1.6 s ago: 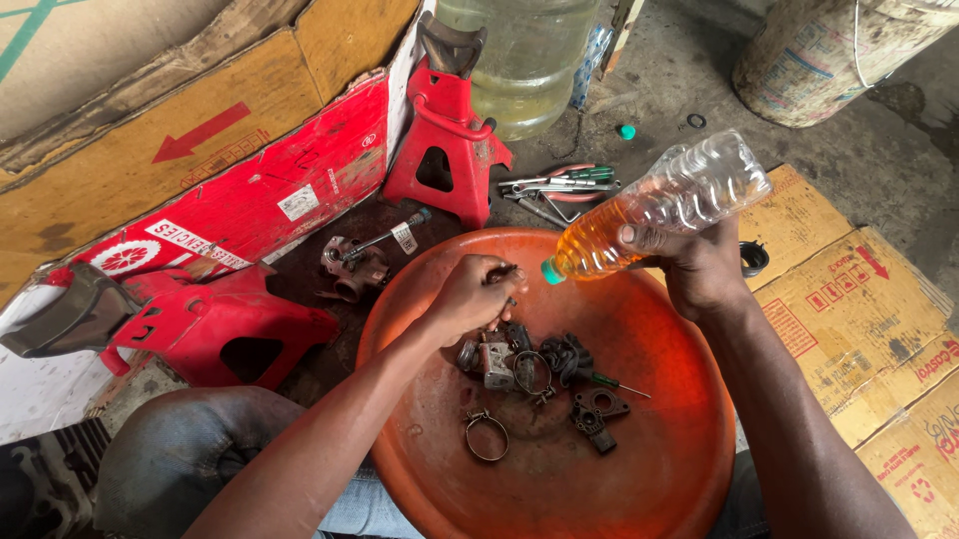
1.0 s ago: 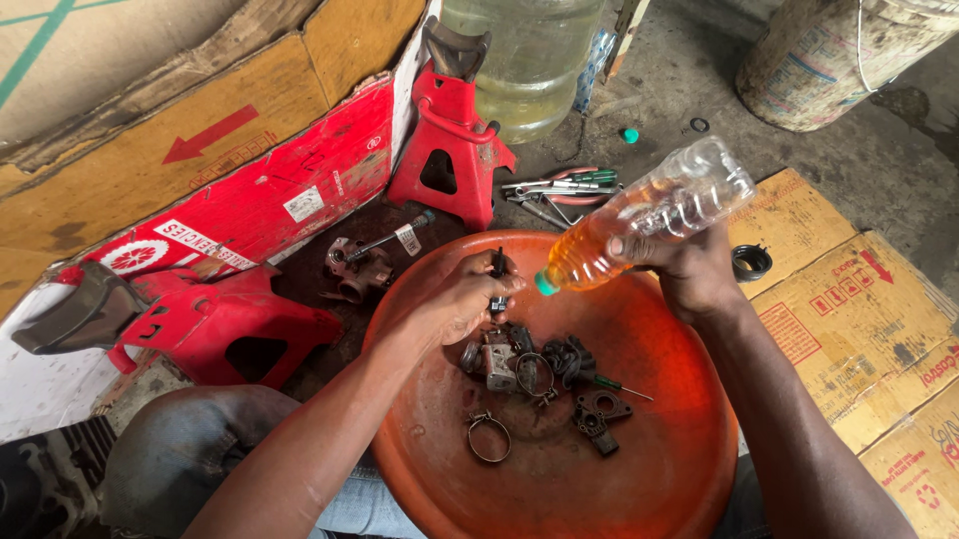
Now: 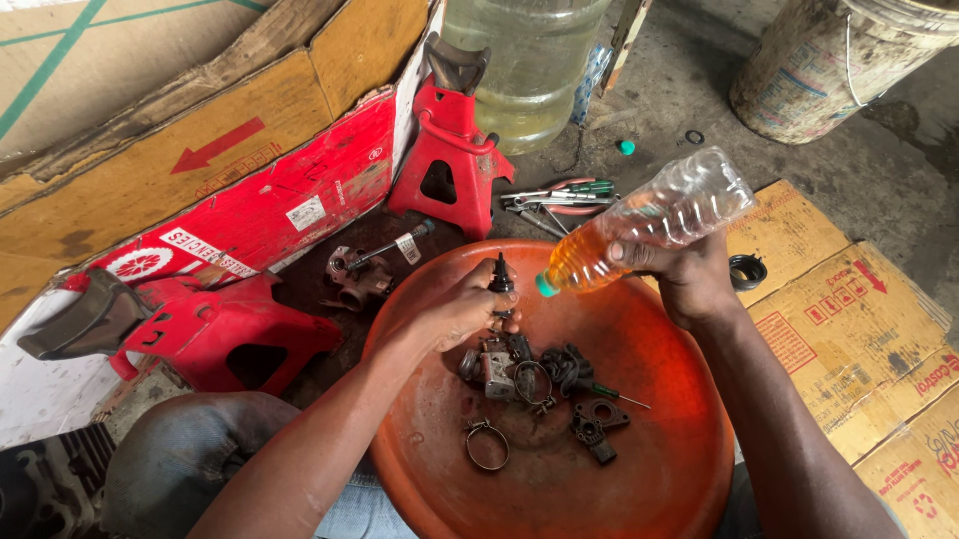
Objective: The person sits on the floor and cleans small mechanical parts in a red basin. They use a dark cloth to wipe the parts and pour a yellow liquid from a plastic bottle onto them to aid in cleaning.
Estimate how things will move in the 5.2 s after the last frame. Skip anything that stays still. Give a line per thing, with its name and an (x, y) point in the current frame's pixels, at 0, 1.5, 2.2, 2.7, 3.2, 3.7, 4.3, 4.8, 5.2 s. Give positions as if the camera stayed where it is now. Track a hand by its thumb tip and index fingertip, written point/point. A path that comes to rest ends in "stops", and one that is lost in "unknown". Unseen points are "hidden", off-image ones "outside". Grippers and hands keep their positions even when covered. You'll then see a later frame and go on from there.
plastic bottle of yellow liquid: (647, 225) (678, 222) (667, 223) (664, 225) (689, 209) (696, 206) (687, 212) stops
small black mechanical part: (501, 281) (527, 287) (531, 292) (528, 283) (531, 289) (527, 294) (536, 294) (533, 302) (534, 289)
left hand: (511, 295)/(512, 277) (539, 255)/(535, 275) (541, 250)/(542, 276) (536, 254)/(540, 266) (535, 265)/(549, 282) (535, 274)/(537, 281) (549, 290)/(537, 289) (548, 290)/(534, 287) (540, 298)/(533, 292)
right hand: (618, 250)/(639, 202) (645, 247)/(665, 204) (633, 259)/(650, 207) (633, 255)/(652, 206) (656, 236)/(682, 192) (660, 233)/(677, 193) (649, 242)/(674, 199) stops

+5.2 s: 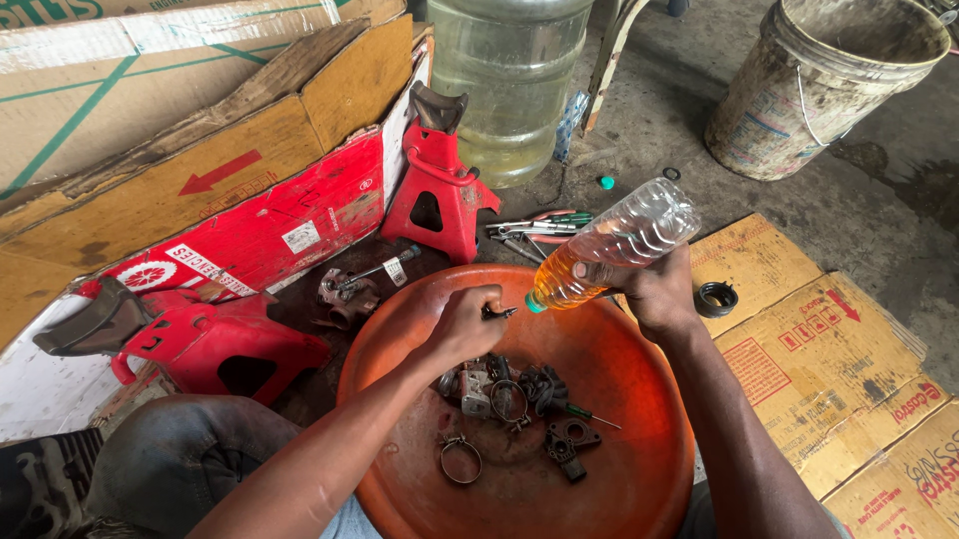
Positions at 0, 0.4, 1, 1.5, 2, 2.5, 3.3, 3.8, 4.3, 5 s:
left hand: (500, 322)/(493, 316) (489, 331)/(504, 316) (496, 328)/(500, 313) (517, 305)/(521, 317) (504, 296)/(507, 304) (509, 290)/(509, 304) (503, 293)/(504, 299) (511, 299)/(513, 302) (508, 290)/(506, 302) (480, 275)/(490, 287)
right hand: (582, 269)/(606, 231) (582, 269)/(611, 226) (577, 272)/(600, 228) (587, 267)/(607, 223) (587, 264)/(623, 210) (592, 266)/(617, 215) (582, 273)/(606, 221) (586, 263)/(615, 216) (586, 272)/(604, 229) (580, 282)/(596, 233)

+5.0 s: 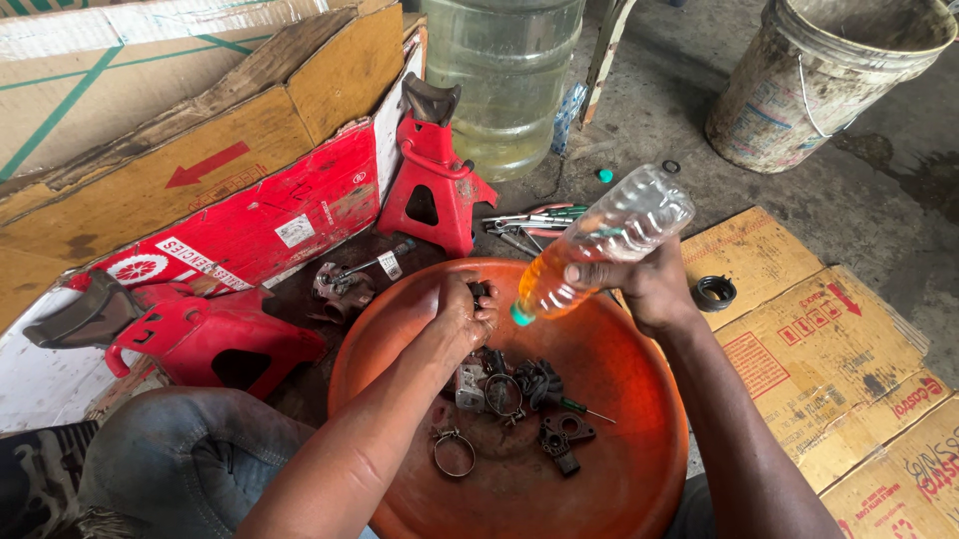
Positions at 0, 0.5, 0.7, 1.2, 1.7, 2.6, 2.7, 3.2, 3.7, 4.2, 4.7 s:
plastic bottle of yellow liquid: (605, 244) (612, 234) (611, 230) (608, 241) (615, 228) (617, 236) (617, 235) (622, 230) stops
small black mechanical part: (479, 293) (477, 292) (484, 303) (475, 291) (492, 316) (495, 311) (493, 310) stops
left hand: (476, 270)/(487, 282) (476, 273)/(483, 281) (491, 277)/(494, 286) (463, 265)/(483, 281) (502, 293)/(508, 304) (505, 316)/(509, 294) (506, 314)/(509, 291) (506, 293)/(504, 292) (499, 289)/(507, 302) (494, 298)/(495, 305) (494, 295)/(505, 291)
right hand: (574, 276)/(590, 227) (578, 265)/(602, 215) (578, 262)/(598, 213) (578, 264)/(600, 211) (581, 254)/(600, 214) (585, 259)/(608, 215) (584, 262)/(605, 217) (595, 251)/(626, 208) (597, 253)/(613, 219) (596, 251)/(627, 209) (591, 250)/(617, 211)

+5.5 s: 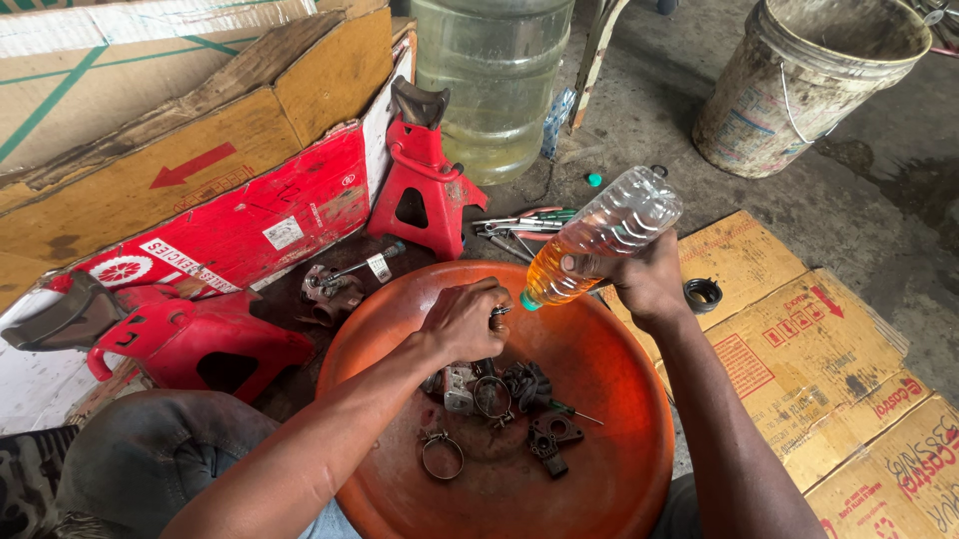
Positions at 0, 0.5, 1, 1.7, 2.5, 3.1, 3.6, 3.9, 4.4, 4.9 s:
plastic bottle of yellow liquid: (604, 238) (602, 241) (600, 237) (603, 236) (619, 235) (566, 241) (491, 231) (474, 236) stops
small black mechanical part: (496, 316) (498, 319) (492, 318) (486, 318) (496, 272) (483, 326) (469, 316) (478, 299) (467, 328) (551, 288)
left hand: (496, 329)/(501, 310) (498, 328)/(505, 307) (507, 297)/(507, 309) (499, 294)/(501, 297) (513, 287)/(497, 277) (481, 330)/(498, 306) (470, 332)/(485, 310) (483, 312)/(489, 290) (468, 330)/(466, 320) (569, 301)/(552, 293)
right hand: (576, 258)/(624, 212) (569, 264)/(596, 222) (576, 254)/(592, 217) (577, 256)/(601, 220) (637, 210)/(608, 221) (586, 210)/(558, 230) (520, 216)/(496, 221) (548, 244)/(541, 259) (586, 262)/(586, 250) (598, 254)/(599, 260)

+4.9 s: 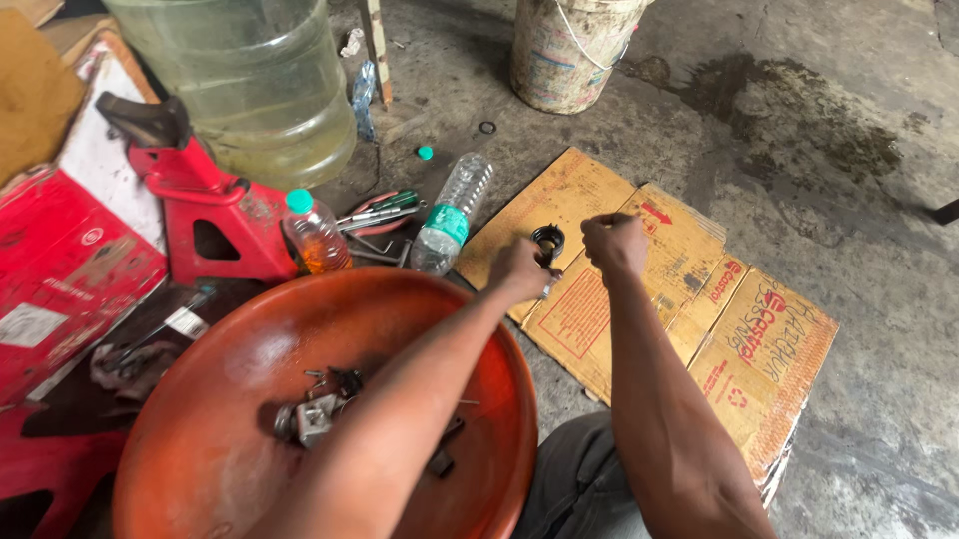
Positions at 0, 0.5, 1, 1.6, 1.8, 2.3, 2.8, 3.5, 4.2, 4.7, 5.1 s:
small black mechanical part: (545, 264) (528, 270) (645, 303) stops
dark cloth: (525, 377) (525, 377) (525, 377) (474, 351) (481, 345) (493, 332) (508, 330) (399, 337) (391, 340) (395, 321) (382, 310)
small black part with metal tip: (346, 383) (346, 383) (346, 383) (346, 383) (346, 383) (346, 383) (484, 339) (458, 285) (456, 285) (458, 286) (458, 298)
left hand: (561, 275)/(543, 267) (535, 273)/(525, 270) (431, 330)/(437, 333) (457, 341)/(451, 332) (463, 369)/(459, 341) (465, 393)/(446, 370) (474, 342)/(470, 330) (441, 262)/(464, 279) (439, 254)/(468, 265) (436, 263)/(466, 273) (452, 274)/(468, 281)
right hand: (589, 225)/(590, 231) (570, 232)/(577, 229) (509, 327)/(504, 309) (509, 348)/(491, 330) (510, 338)/(504, 323) (516, 330)/(502, 311) (526, 326)/(512, 320) (449, 334)/(450, 312) (456, 332)/(452, 312) (464, 323)/(457, 307) (470, 296)/(459, 272)

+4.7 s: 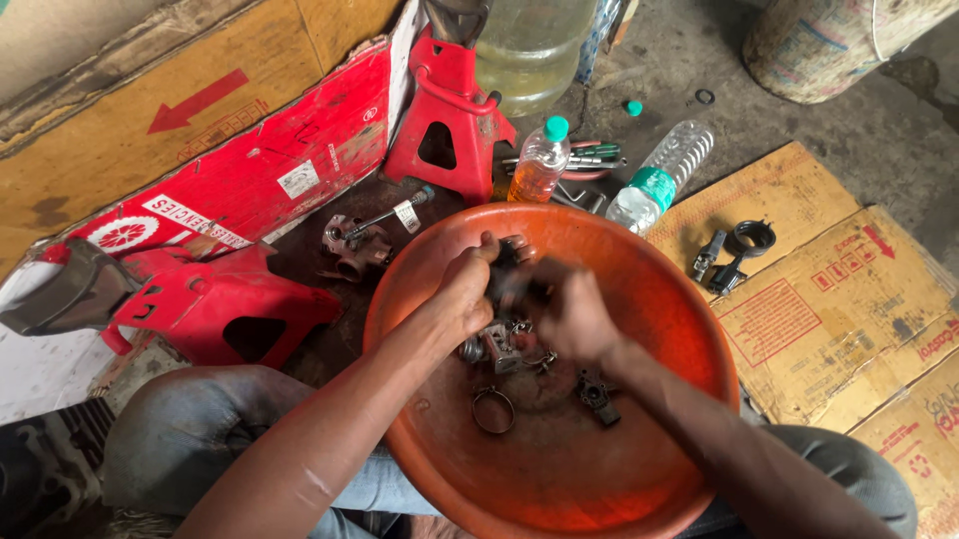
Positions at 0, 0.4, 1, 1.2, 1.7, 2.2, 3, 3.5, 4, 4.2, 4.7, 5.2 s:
dark cloth: (520, 286) (524, 270) (513, 309) (507, 315) (526, 266) (550, 309) (499, 307) (506, 296) (512, 288) (496, 319) (511, 279) (533, 272)
small black part with metal tip: (505, 258) (505, 270) (495, 267) (493, 271) (498, 273) (485, 278) (490, 285) (494, 283) (489, 302) (493, 286) (488, 297) (492, 296)
left hand: (487, 232)/(518, 244) (504, 243)/(522, 252) (476, 236)/(505, 249) (477, 247)/(507, 268) (489, 250)/(511, 266) (497, 229)/(508, 252) (507, 251)/(518, 262) (495, 248)/(516, 266) (505, 252)/(527, 261) (515, 256)/(539, 268) (500, 251)/(528, 270) (510, 253)/(523, 283)
right hand: (520, 296)/(514, 278) (529, 268)/(520, 241) (518, 314)/(505, 293) (512, 317)/(503, 296) (535, 263)/(530, 248) (559, 320)/(558, 310) (522, 322)/(500, 292) (517, 323)/(496, 296) (514, 320)/(496, 286) (522, 349)/(485, 314) (514, 311)/(506, 283) (526, 308)/(520, 272)

